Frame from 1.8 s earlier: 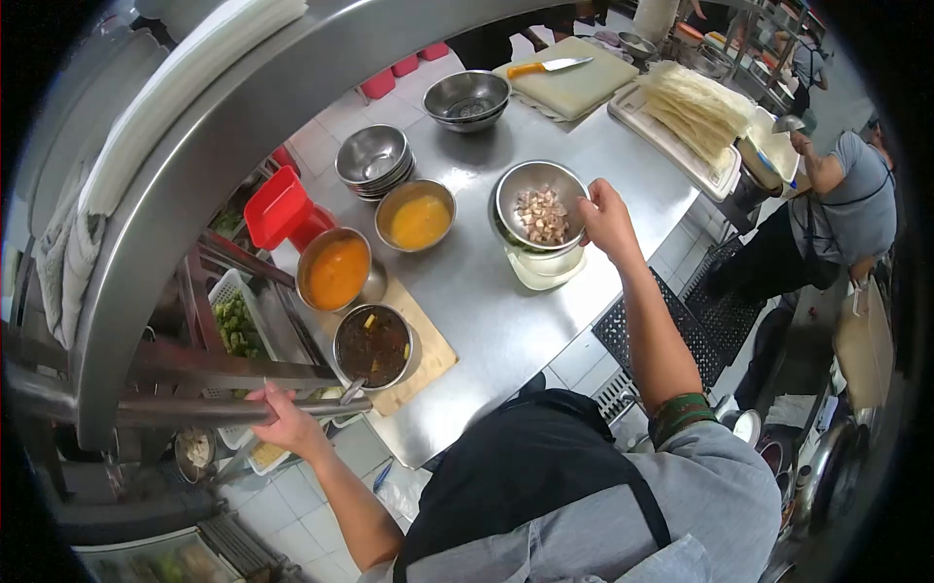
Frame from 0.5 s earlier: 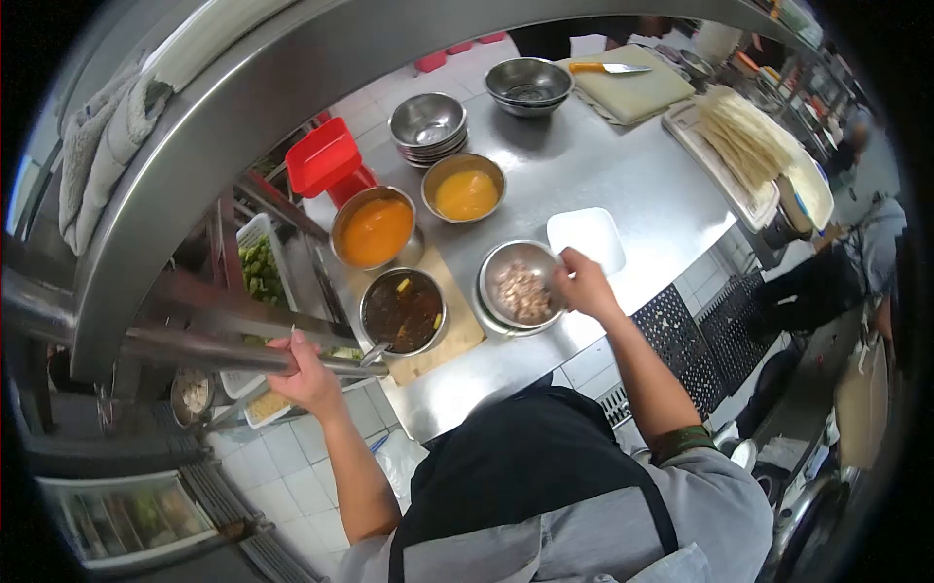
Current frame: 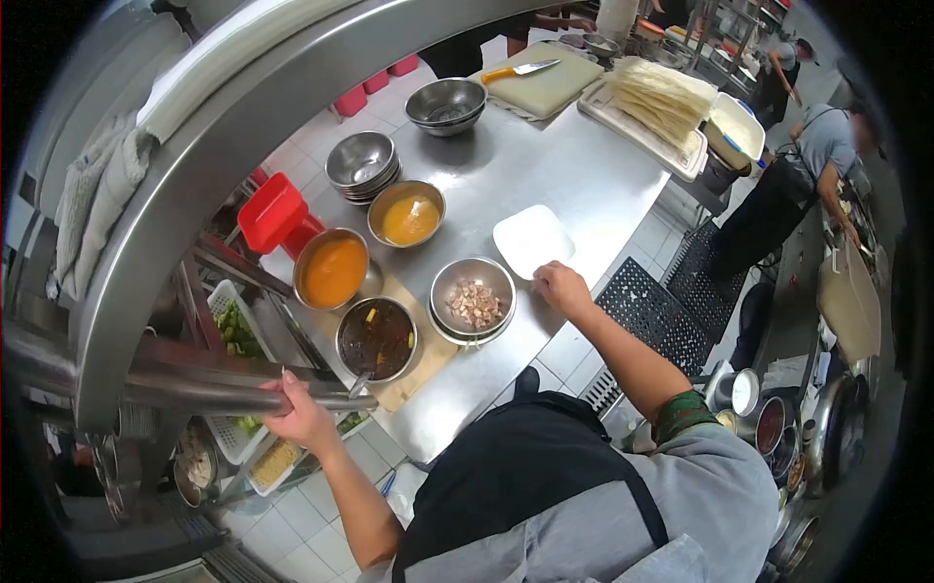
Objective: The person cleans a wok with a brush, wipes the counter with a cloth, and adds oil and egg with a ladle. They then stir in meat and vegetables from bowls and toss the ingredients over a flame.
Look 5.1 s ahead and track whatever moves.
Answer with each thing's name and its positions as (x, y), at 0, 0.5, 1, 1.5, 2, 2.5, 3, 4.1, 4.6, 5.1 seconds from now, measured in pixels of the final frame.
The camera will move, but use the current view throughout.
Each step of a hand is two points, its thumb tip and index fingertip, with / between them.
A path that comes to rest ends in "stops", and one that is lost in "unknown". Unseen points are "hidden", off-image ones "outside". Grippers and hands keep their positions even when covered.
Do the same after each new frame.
folded grey cloth: (99, 226) (99, 226) (99, 226) (99, 226) (192, 483) (429, 406) (462, 386) (643, 227) (487, 381) (348, 539)
left hand: (283, 374)/(277, 379) (280, 381)/(272, 388) (289, 377)/(271, 376) (284, 390)/(270, 387) (286, 387)/(271, 385) (291, 374)/(276, 373) (290, 372)/(268, 369) (276, 378)/(271, 382) (294, 373)/(279, 377) (298, 387)/(279, 380)
right hand: (535, 283)/(539, 278) (549, 268)/(564, 274) (451, 412)/(447, 373) unknown

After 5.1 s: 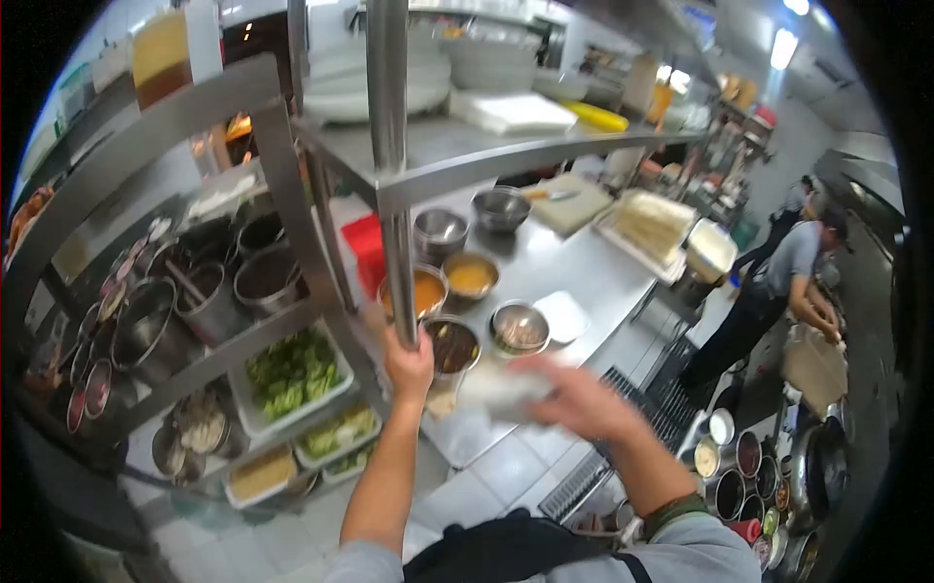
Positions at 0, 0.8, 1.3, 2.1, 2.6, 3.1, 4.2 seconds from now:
folded grey cloth: (504, 389) (397, 114) hidden hidden hidden hidden hidden
right hand: (529, 409)/(507, 375) (443, 172)/(445, 117) unknown

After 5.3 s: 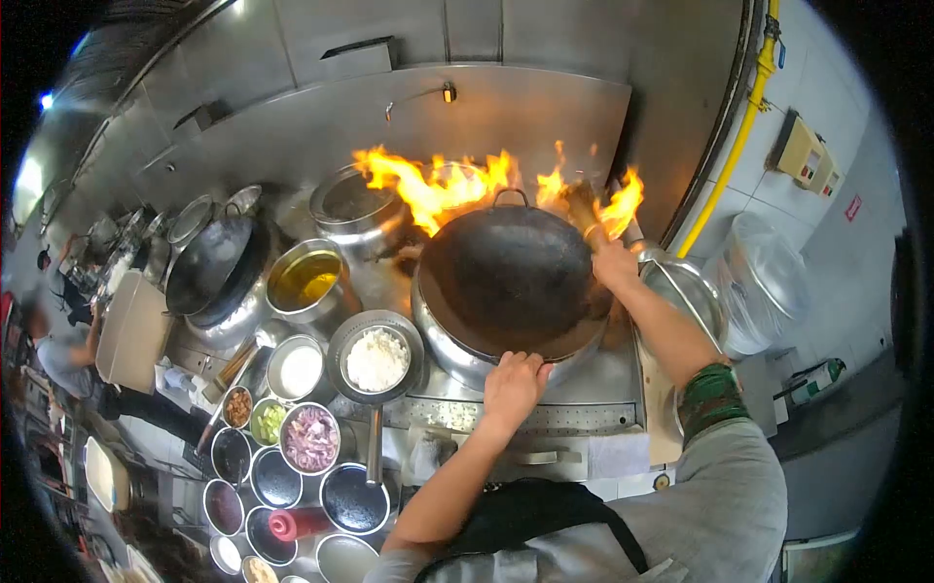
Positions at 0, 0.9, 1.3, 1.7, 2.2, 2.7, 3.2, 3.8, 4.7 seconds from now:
large black wok: (514, 283) (523, 283) (525, 283) (524, 284) (525, 283) (523, 282) (543, 302) (561, 330) (537, 283)
bamboo wok brush: (591, 226) (533, 283) (513, 316) (513, 306) (530, 288) (665, 229) (607, 394) (614, 393) (614, 392)
left hand: (547, 369)/(536, 368) (544, 391)/(540, 357) (543, 391)/(542, 358) (542, 392)/(540, 356) (544, 392)/(542, 356) (540, 393)/(540, 359) (576, 393)/(561, 373) (609, 401)/(591, 382) (575, 378)/(568, 361)
right hand: (597, 257)/(600, 243) (561, 292)/(550, 275) (555, 329)/(539, 309) (548, 330)/(538, 306) (555, 317)/(552, 302) (671, 269)/(685, 243) (611, 437)/(621, 416) (618, 441)/(613, 416) (639, 431)/(627, 408)

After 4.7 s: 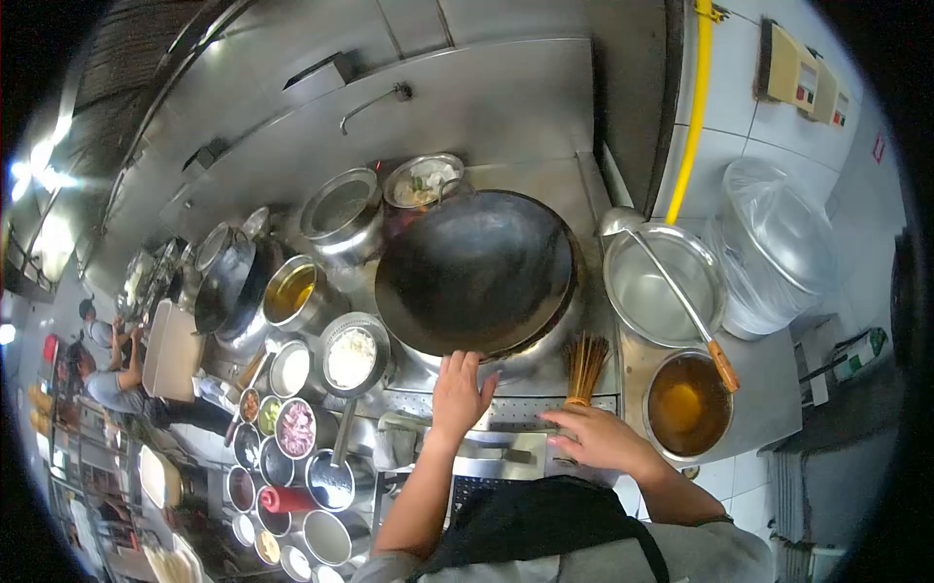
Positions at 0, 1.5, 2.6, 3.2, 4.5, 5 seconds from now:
steel ladle with wooden handle: (674, 289) (406, 310) (291, 325) (276, 334) (530, 288) (297, 324)
left hand: (493, 377)/(480, 359) (389, 555)/(380, 535) (400, 581)/(401, 580) (393, 581)/(393, 579) (458, 504)/(448, 477) (368, 565)/(355, 546)
right hand: (552, 442)/(547, 414) (427, 398)/(426, 348) (295, 360)/(308, 330) (288, 350)/(284, 356) (564, 367)/(564, 328) (315, 369)/(316, 341)

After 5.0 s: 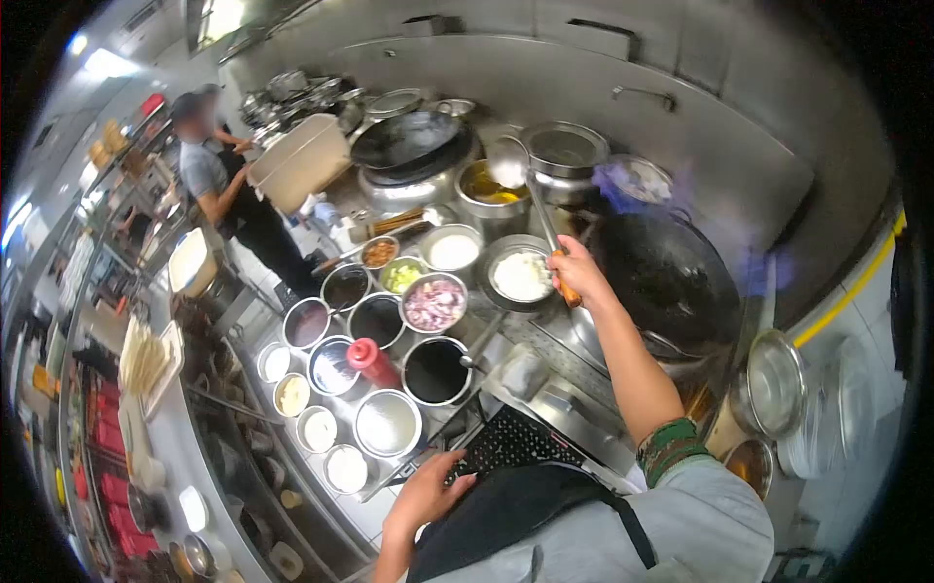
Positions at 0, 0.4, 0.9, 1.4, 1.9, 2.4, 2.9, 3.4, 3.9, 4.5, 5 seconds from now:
steel ladle with wooden handle: (543, 216) (467, 212) (599, 241) (741, 314) (762, 342) (742, 332) (547, 221) (503, 219) (669, 285) (767, 363) (792, 411)
left hand: (472, 479)/(462, 452) (402, 488)/(392, 469) (418, 461)/(411, 439) (568, 426)/(573, 395) (672, 356)/(664, 346) (661, 386)/(667, 352) (475, 474)/(468, 455) (419, 477)/(415, 454) (441, 473)/(440, 451) (574, 493)/(570, 468) (587, 507)/(581, 483)
right hand: (548, 264)/(552, 242) (515, 252)/(520, 237) (642, 299)/(641, 280) (717, 386)/(729, 355) (729, 421)/(741, 390) (725, 396)/(734, 367) (562, 271)/(567, 241) (544, 250)/(550, 233) (686, 355)/(697, 316) (737, 417)/(748, 385) (788, 444)/(792, 436)

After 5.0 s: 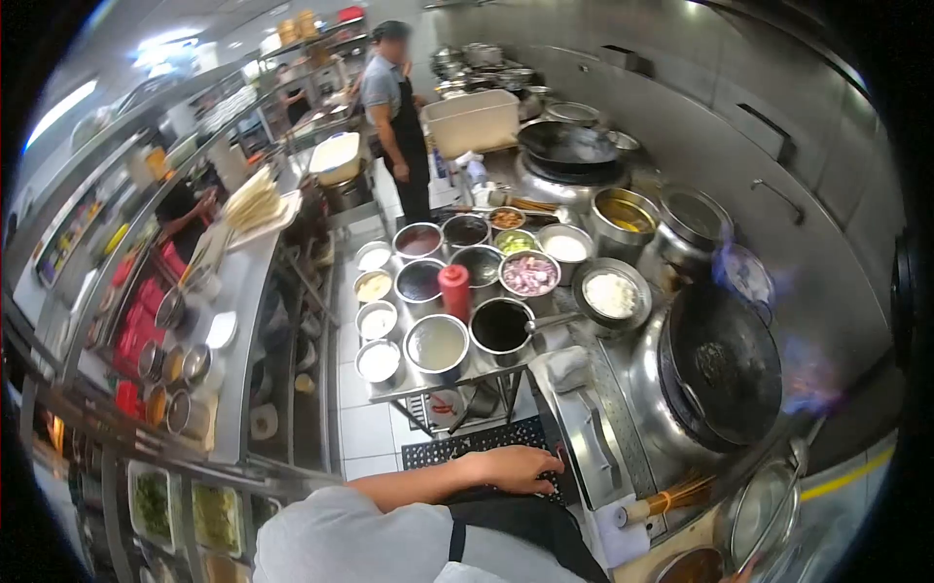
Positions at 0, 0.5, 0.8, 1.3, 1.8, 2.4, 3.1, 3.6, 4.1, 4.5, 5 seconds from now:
steel bowl of diced meat: (197, 364) (197, 364) (197, 364) (197, 364) (197, 364) (197, 364) (197, 364) (186, 355) (205, 382) (218, 400) (214, 406)
steel ladle with wooden handle: (769, 522) (725, 552) (683, 574) (683, 574) (774, 507) (641, 459) (285, 265) (153, 274) (166, 308) (157, 309) (139, 308)

